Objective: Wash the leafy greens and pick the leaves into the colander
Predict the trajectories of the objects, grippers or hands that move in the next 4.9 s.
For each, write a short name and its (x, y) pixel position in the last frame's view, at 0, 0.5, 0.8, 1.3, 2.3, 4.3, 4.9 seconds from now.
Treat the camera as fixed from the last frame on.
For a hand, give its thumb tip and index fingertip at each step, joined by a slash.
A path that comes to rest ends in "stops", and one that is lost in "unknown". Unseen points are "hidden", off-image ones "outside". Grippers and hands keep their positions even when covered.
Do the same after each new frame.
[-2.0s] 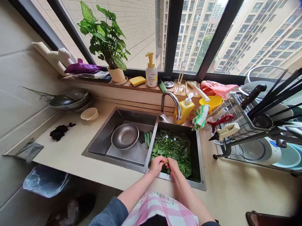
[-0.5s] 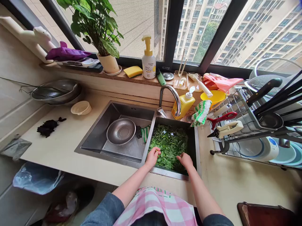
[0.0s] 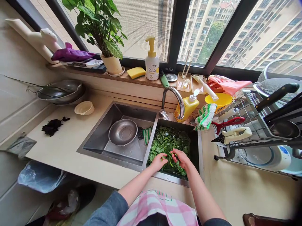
leafy green sprig: (171, 159) (170, 159) (170, 159) (170, 160) (171, 160) hidden (169, 152)
left hand: (167, 161)/(167, 157) (168, 159)/(163, 156) (168, 159)/(164, 155) (165, 159)/(163, 159) (162, 163)/(162, 163) (167, 140)/(167, 139) (170, 152)/(168, 154)
right hand: (173, 148)/(171, 152) (174, 151)/(173, 154) (175, 159)/(173, 157) (176, 158)/(174, 162) (176, 150)/(174, 154) unknown

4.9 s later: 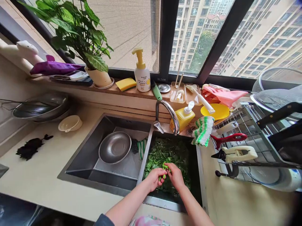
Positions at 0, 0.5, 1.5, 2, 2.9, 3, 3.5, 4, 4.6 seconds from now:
leafy green sprig: (166, 171) (164, 174) (166, 175) (174, 174) (172, 177) (173, 173) (169, 169) (167, 171) (170, 175)
bare green stem: hidden hidden hidden (155, 167) (159, 173) (156, 166) (161, 160) (162, 163) (157, 157)
left hand: (167, 171)/(165, 173) (162, 180)/(160, 182) (160, 185)/(162, 181) (152, 182)/(153, 178) (154, 187)/(154, 184) (152, 185)/(152, 181) (166, 173)/(163, 169) (163, 174)/(161, 174) (157, 170)/(156, 171)
right hand: (168, 169)/(164, 165) (170, 175)/(167, 177) (167, 176)/(164, 176) (180, 167)/(178, 168) (175, 164)/(172, 165) (178, 163)/(175, 163) (165, 171)/(164, 172) (163, 175)/(161, 177) (170, 170)/(169, 171)

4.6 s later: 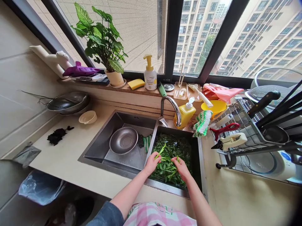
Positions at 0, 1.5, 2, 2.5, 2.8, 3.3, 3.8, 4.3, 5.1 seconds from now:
leafy green sprig: (173, 166) (176, 165) (174, 153) (135, 138) (125, 141) stops
bare green stem: (161, 151) (159, 153) (44, 189) (53, 188) stops
left hand: (162, 158)/(161, 159) (154, 158)/(157, 158) (25, 196)/(28, 194) unknown
right hand: (173, 159)/(172, 160) (171, 159)/(173, 161) (165, 144)/(166, 144) (122, 127)/(125, 129) (119, 138)/(122, 138) (170, 166)/(172, 168) (175, 168)/(176, 170) (172, 159)/(170, 158) (180, 154)/(178, 156)

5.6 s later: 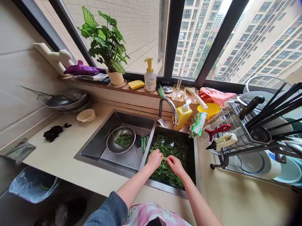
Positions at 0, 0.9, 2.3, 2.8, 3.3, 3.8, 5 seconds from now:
broad-leaved green sprig: (163, 163) (163, 167) (162, 159) (160, 163) (154, 161) (154, 161) (45, 175)
left hand: (163, 157)/(163, 158) (164, 160)/(164, 164) (160, 154)/(160, 156) (159, 158)/(159, 163) (155, 158)/(155, 162) (155, 158)/(156, 162) (82, 179)/(94, 177)
right hand: (167, 159)/(167, 162) (168, 157)/(167, 160) (165, 152)/(166, 155) (164, 160)/(163, 163) (168, 151)/(166, 149) (167, 148)/(166, 148) outside

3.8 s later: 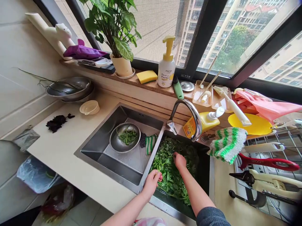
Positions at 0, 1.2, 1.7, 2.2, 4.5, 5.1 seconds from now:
broad-leaved green sprig: (159, 175) (24, 191) (33, 178) (117, 182) (121, 151) (149, 180)
green striped dishcloth: (151, 144) (151, 144) (151, 144) (151, 144) hidden (146, 150)
left hand: (162, 172)/(161, 176) (70, 197)/(87, 192) unknown
right hand: (174, 156)/(174, 156) outside (22, 173)/(24, 173) unknown

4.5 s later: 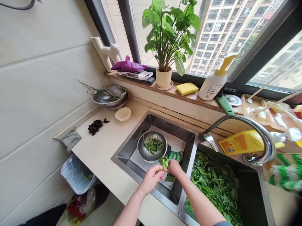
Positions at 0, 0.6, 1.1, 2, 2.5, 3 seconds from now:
broad-leaved green sprig: (164, 163) (206, 205) (223, 220) (213, 192) (217, 200) (215, 202)
left hand: (165, 171)/(165, 172) (207, 217)/(202, 214) (219, 225)/(223, 225) (209, 189)/(208, 189) (213, 200)/(215, 203) (213, 201)/(211, 202)

